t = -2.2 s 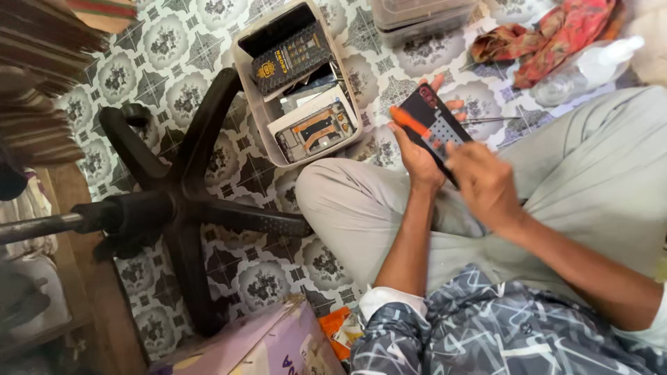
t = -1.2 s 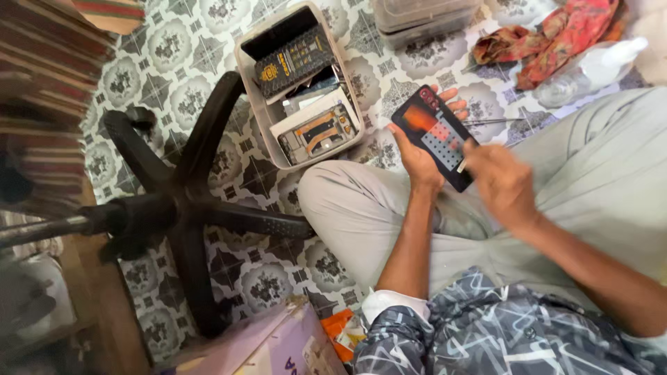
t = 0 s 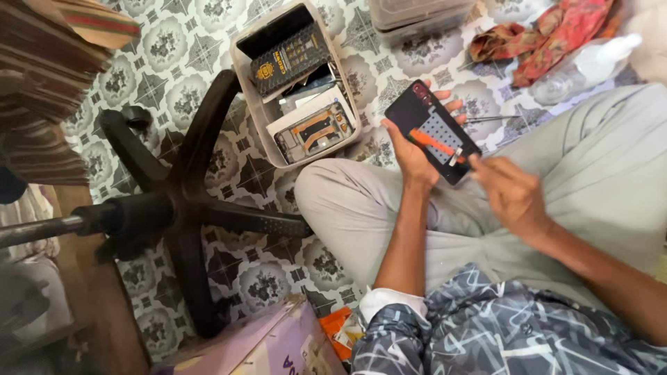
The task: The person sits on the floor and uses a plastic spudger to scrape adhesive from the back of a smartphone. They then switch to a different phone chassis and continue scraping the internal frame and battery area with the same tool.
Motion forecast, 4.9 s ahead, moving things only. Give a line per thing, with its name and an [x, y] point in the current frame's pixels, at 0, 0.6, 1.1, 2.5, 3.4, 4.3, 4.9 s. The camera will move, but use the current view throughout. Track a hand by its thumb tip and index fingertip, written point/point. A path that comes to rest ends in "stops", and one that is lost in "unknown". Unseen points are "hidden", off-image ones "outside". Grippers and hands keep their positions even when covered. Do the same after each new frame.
orange brush tool with black grip: [446, 150] [471, 125] [472, 131] [508, 129] [463, 165] [470, 156] [460, 155]
black phone back cover: [432, 131] [432, 129] [428, 126] [404, 123] [407, 120] [400, 127] [396, 127]
left hand: [380, 120]/[428, 87] [378, 119]/[439, 88] [376, 122]/[431, 89] [353, 128]/[400, 88] [355, 124]/[402, 86] [351, 134]/[392, 91] [352, 133]/[389, 93]
right hand: [490, 159]/[487, 160] [491, 165]/[489, 156] [495, 170]/[491, 156] [521, 171]/[516, 157] [497, 190]/[489, 172] [499, 194]/[487, 187] [496, 183]/[494, 166]

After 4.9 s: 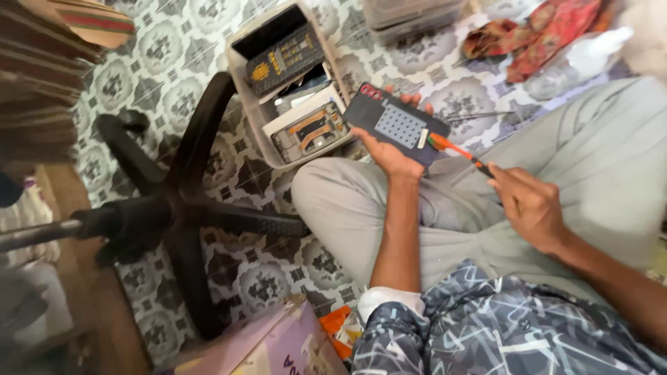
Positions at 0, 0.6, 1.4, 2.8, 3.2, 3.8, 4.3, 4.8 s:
orange brush tool with black grip: [462, 152] [485, 146] [471, 114] [442, 134] [442, 120] [450, 155] [488, 155] [496, 129]
black phone back cover: [397, 124] [413, 118] [437, 125] [437, 128] [443, 127] [433, 122] [415, 123] [430, 122]
left hand: [352, 130]/[390, 89] [367, 121]/[410, 83] [394, 108]/[441, 96] [389, 124]/[460, 111] [387, 118]/[461, 106] [377, 117]/[451, 99] [375, 118]/[427, 96] [389, 120]/[433, 96]
right hand: [498, 180]/[496, 163] [509, 178]/[510, 159] [496, 146]/[499, 129] [474, 162]/[473, 143] [471, 155]/[470, 133] [481, 192]/[477, 168] [512, 199]/[506, 194] [514, 169]/[516, 152]

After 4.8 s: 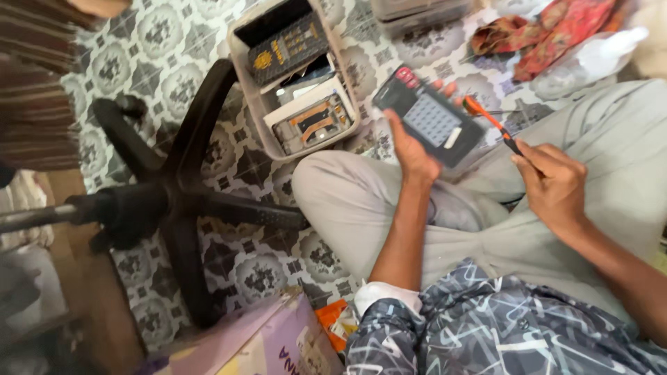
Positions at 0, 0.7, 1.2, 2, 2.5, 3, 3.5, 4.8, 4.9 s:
orange brush tool with black grip: [494, 123] [460, 127] [446, 105] [425, 118] [451, 101] [471, 82] [482, 78] [596, 132] [620, 116]
black phone back cover: [428, 116] [429, 117] [431, 118] [438, 117] [442, 122] [444, 125] [446, 120] [542, 175] [580, 179]
left hand: [386, 114]/[431, 90] [381, 116]/[429, 83] [388, 111]/[445, 92] [396, 112]/[449, 87] [403, 114]/[447, 97] [405, 107]/[459, 98] [404, 108]/[450, 104] [512, 148]/[522, 145] [518, 150]/[530, 141]
right hand: [511, 163]/[513, 146] [486, 156]/[486, 140] [467, 142]/[466, 128] [463, 139]/[464, 128] [474, 137]/[471, 121] [489, 126]/[488, 112] [499, 134]/[500, 121] [577, 184]/[578, 171] [586, 190]/[587, 178]

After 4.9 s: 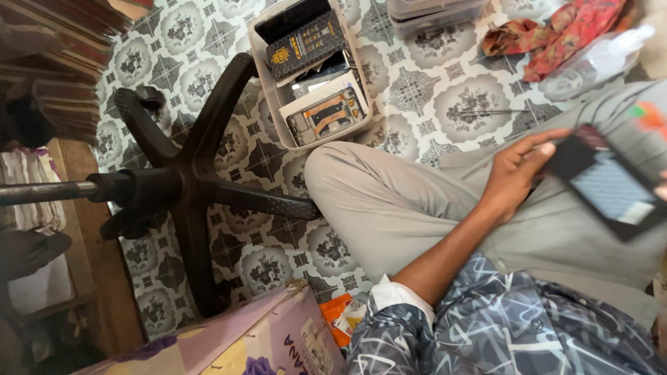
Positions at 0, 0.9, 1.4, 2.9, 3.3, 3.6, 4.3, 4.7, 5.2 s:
orange brush tool with black grip: [654, 121] [649, 161] [647, 182] [515, 161] [505, 125] [523, 76] [479, 130] [478, 129] [496, 86]
phone chassis with orange flex cables: [325, 116] [325, 116] [336, 121] [471, 185] [474, 148] [464, 104] [439, 66] [439, 67] [446, 73]
left hand: [546, 148]/[559, 139] [322, 113]/[301, 87] [324, 124]/[317, 115] [466, 202]/[465, 167] [438, 142]/[470, 130] [414, 80]/[479, 68] [384, 61]/[447, 29] [381, 65]/[442, 28] [389, 71]/[450, 35]
right hand: [612, 195]/[614, 183] [591, 185]/[591, 180] [635, 214]/[636, 212] [528, 198]/[521, 189] [506, 165]/[505, 159] [533, 120]/[520, 120] [528, 145]/[515, 126] [529, 143]/[512, 119] [520, 127]/[511, 101]

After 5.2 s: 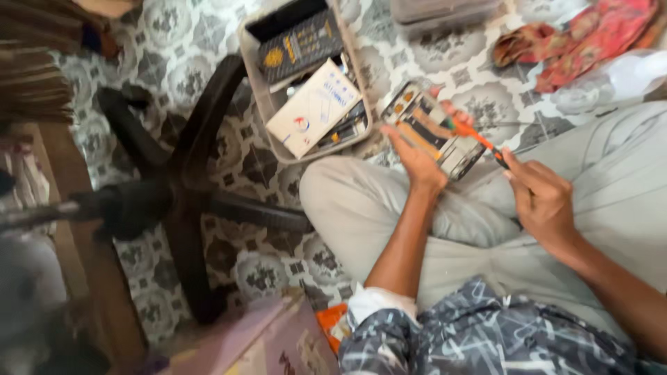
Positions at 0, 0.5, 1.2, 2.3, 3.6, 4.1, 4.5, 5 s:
orange brush tool with black grip: [483, 142] [458, 152] [456, 125] [454, 131] [431, 131] [441, 147] [470, 198] [466, 184]
phone chassis with orange flex cables: [434, 130] [445, 120] [442, 147] [445, 146] [442, 140] [441, 138] [424, 136] [424, 140]
left hand: [376, 127]/[436, 93] [389, 125]/[446, 94] [397, 131]/[448, 107] [405, 130]/[456, 106] [390, 130]/[455, 103] [387, 131]/[448, 102] [376, 130]/[428, 95] [374, 138]/[424, 104]
right hand: [507, 182]/[497, 159] [494, 178]/[484, 154] [484, 156]/[475, 130] [488, 161]/[479, 144] [473, 171]/[459, 146] [483, 188]/[469, 162] [512, 231]/[498, 206] [508, 209]/[492, 184]

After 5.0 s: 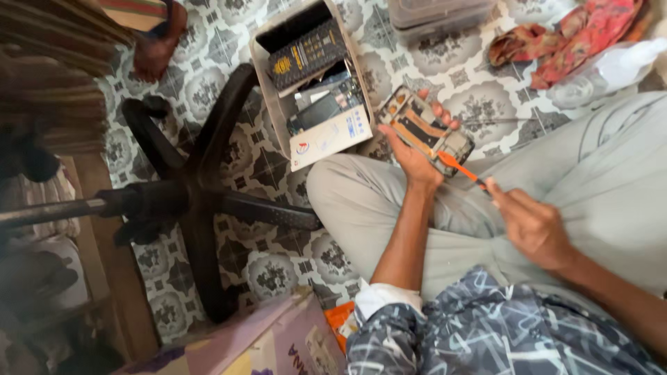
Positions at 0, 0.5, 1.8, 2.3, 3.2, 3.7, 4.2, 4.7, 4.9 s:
orange brush tool with black grip: [468, 174] [474, 164] [483, 166] [483, 139] [482, 134] [510, 122] [485, 109] [476, 114] [502, 102]
phone chassis with orange flex cables: [426, 130] [423, 138] [417, 134] [428, 126] [448, 134] [464, 139] [463, 148] [476, 150] [473, 149]
left hand: [377, 129]/[426, 95] [376, 132]/[425, 97] [366, 135]/[411, 94] [378, 125]/[428, 91] [403, 118]/[455, 97] [423, 117]/[482, 109] [431, 115]/[493, 121] [445, 119]/[501, 124] [436, 116]/[495, 123]
right hand: [511, 198]/[494, 173] [505, 195]/[494, 171] [516, 200]/[500, 174] [514, 172]/[504, 147] [516, 169]/[508, 144] [534, 157]/[531, 134] [555, 113]/[532, 105] [544, 118]/[524, 108] [544, 105]/[525, 97]

